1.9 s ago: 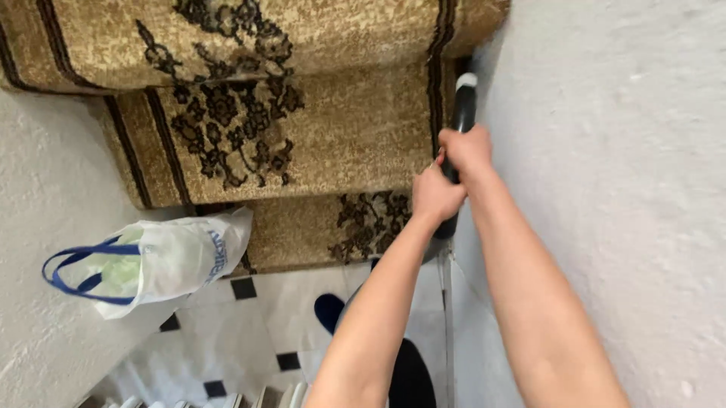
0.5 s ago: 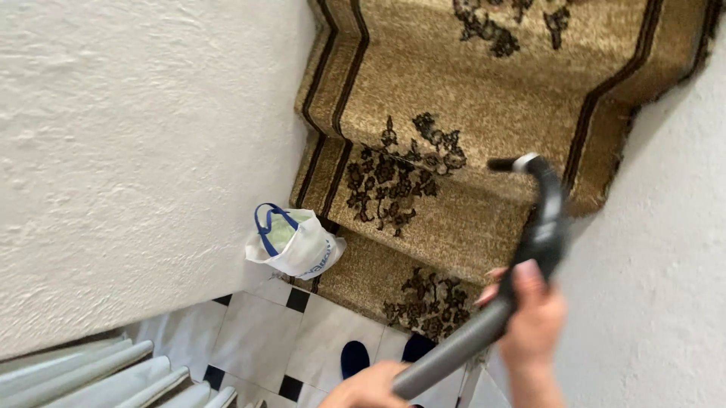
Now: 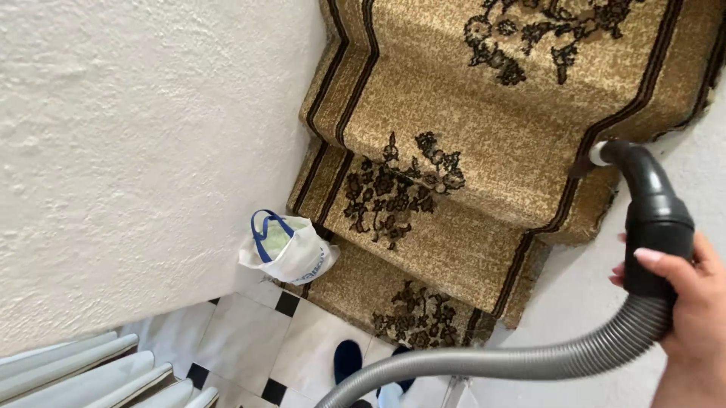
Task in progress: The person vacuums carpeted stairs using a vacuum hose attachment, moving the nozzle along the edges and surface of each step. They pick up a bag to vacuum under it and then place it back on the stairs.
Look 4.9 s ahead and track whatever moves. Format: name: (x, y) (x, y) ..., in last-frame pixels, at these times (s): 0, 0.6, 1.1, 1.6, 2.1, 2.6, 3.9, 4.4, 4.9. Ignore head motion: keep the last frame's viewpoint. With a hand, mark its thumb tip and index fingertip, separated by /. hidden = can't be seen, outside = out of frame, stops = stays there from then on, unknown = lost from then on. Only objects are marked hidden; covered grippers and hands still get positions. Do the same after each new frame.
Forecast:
vacuum hose with black handle and nozzle: (651, 204) (429, 177) (330, 116) (318, 138) (298, 164) (326, 147) (489, 290) (364, 210) (285, 185)
right hand: (641, 256)/(646, 232) (431, 212)/(444, 172) (345, 151)/(350, 145) (315, 107)/(330, 108) (296, 138)/(322, 130) (325, 120)/(344, 122) (502, 266)/(520, 276) (374, 186)/(393, 192) (285, 160)/(305, 158)

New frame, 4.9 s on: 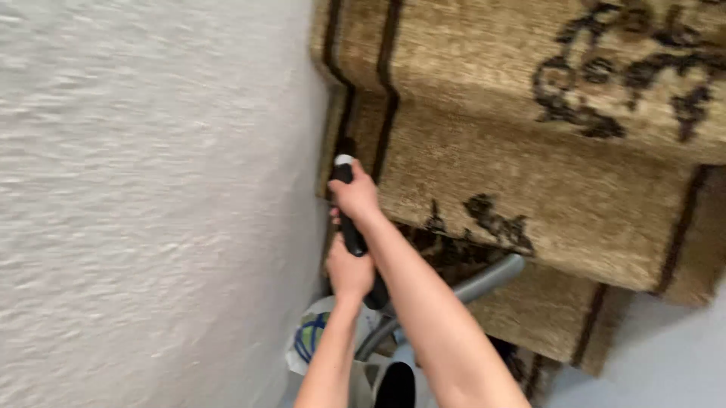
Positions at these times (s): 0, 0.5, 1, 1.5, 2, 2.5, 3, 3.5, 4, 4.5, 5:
vacuum hose with black handle and nozzle: (348, 221) (540, 269) (705, 362) (518, 288) (343, 261) (456, 308) (673, 392) (583, 339) (371, 259) (388, 264) (610, 340)
left hand: (372, 242)/(357, 238) (564, 311)/(538, 294) outside/(679, 377) (526, 336)/(507, 312) (365, 291)/(351, 282) (484, 343)/(463, 327) outside (593, 393)/(572, 357) (389, 290)/(378, 278) (413, 288)/(395, 281) (624, 388)/(594, 353)
right hand: (330, 183)/(349, 162) (528, 223)/(541, 210) (707, 312)/(713, 310) (516, 245)/(536, 229) (327, 225)/(351, 205) (440, 270)/(457, 243) (663, 340)/(668, 337) (584, 292)/(602, 286) (366, 221)/(388, 208) (370, 229)/(386, 211) (606, 294)/(615, 280)

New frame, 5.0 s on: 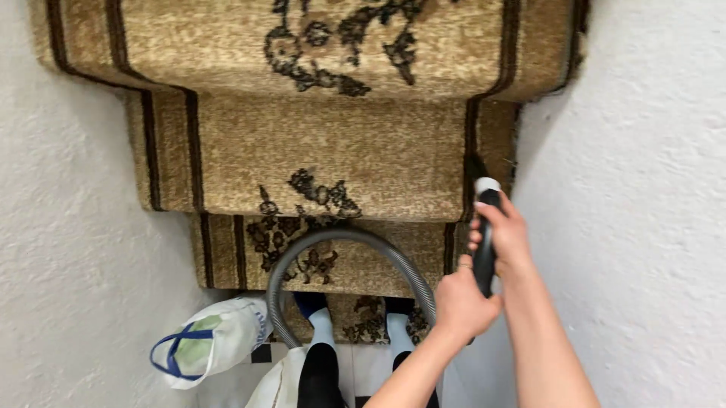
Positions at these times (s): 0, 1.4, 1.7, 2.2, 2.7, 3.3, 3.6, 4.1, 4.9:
vacuum hose with black handle and nozzle: (484, 249) (519, 227) (517, 302) (509, 224) (501, 223) (382, 200) (274, 195) (144, 188) (164, 279)
left hand: (497, 291)/(473, 266) (522, 271)/(511, 248) (516, 349)/(503, 316) (504, 265)/(492, 236) (504, 271)/(485, 243) (365, 240)/(361, 205) (262, 235)/(257, 203) (154, 218)/(147, 197) (196, 295)/(185, 293)
right hand: (475, 206)/(485, 190) (520, 184)/(540, 176) (521, 259)/(529, 248) (525, 182)/(527, 180) (500, 177)/(508, 173) (402, 155)/(415, 155) (280, 148)/(310, 143) (122, 136)/(164, 119) (123, 255)/(146, 216)

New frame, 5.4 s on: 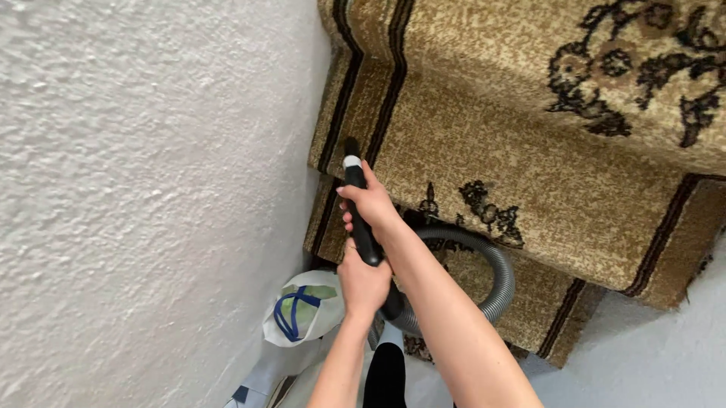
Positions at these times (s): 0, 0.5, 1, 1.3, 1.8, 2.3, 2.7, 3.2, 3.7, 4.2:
vacuum hose with black handle and nozzle: (361, 224) (507, 291) (584, 298) (474, 227) (395, 212) (510, 265) (608, 322) (492, 329) (590, 330) (713, 253)
left hand: (387, 254)/(371, 248) (523, 337)/(500, 308) (571, 342)/(559, 311) (475, 272)/(463, 249) (416, 249)/(398, 233) (529, 323)/(495, 279) (610, 374)/(595, 333) (499, 379)/(483, 337) (579, 390)/(555, 335) outside/(677, 273)
right hand: (340, 191)/(364, 161) (496, 250)/(514, 220) (595, 258)/(609, 257) (478, 184)/(494, 182) (386, 173)/(407, 149) (510, 222)/(525, 205) (614, 275)/(622, 263) (494, 287)/(507, 269) (613, 286)/(650, 233) outside

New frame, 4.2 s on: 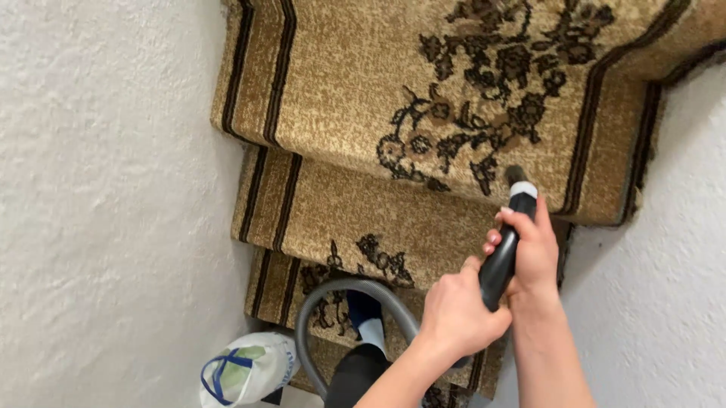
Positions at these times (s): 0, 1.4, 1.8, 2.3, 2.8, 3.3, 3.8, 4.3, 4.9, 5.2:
vacuum hose with black handle and nozzle: (501, 258) (341, 244) (380, 241) (443, 244) (388, 217) (468, 202) (312, 159) (226, 154) (212, 239) (204, 217)
left hand: (504, 304)/(480, 278) (350, 284)/(345, 263) (400, 276)/(376, 241) (449, 279)/(437, 263) (412, 244)/(397, 232) (442, 223)/(447, 194) (289, 185)/(295, 160) (218, 178)/(218, 165) (234, 266)/(215, 248) (226, 243)/(213, 237)
right hand: (503, 213)/(539, 188) (337, 208)/(366, 186) (364, 208)/(389, 183) (446, 209)/(478, 193) (372, 187)/(395, 165) (481, 178)/(493, 176) (321, 136)/(356, 132) (228, 123)/(260, 112) (196, 205)/(227, 180) (179, 184)/(199, 183)

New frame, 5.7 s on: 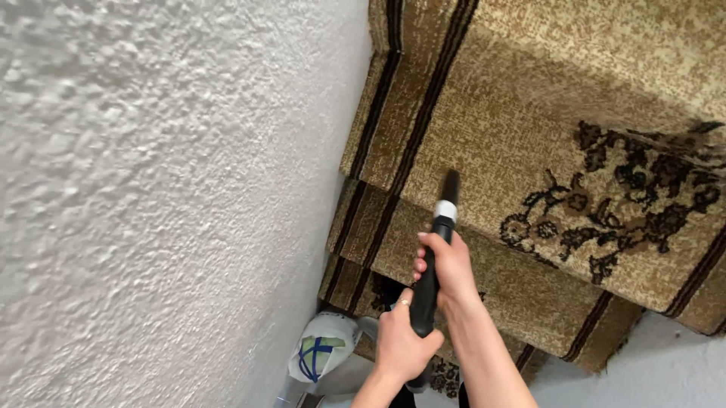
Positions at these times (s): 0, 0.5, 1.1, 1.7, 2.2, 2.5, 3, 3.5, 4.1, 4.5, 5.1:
vacuum hose with black handle and nozzle: (429, 281) (455, 268) (464, 255) (494, 250) (434, 211) (522, 262) (641, 345) outside (630, 404) outside outside
left hand: (435, 332)/(421, 310) (463, 316)/(443, 294) (463, 301)/(452, 277) (492, 296)/(477, 265) (452, 254)/(436, 235) (534, 306)/(518, 289) (650, 392)/(618, 361) outside/(672, 402) outside outside outside
right hand: (420, 236)/(428, 233) (442, 223)/(440, 216) (454, 205)/(461, 206) (488, 196)/(494, 202) (416, 163)/(420, 165) (509, 215)/(510, 217) (634, 296)/(634, 299) (716, 361)/(707, 364) (633, 357)/(627, 350) (607, 369)/(610, 368) outside

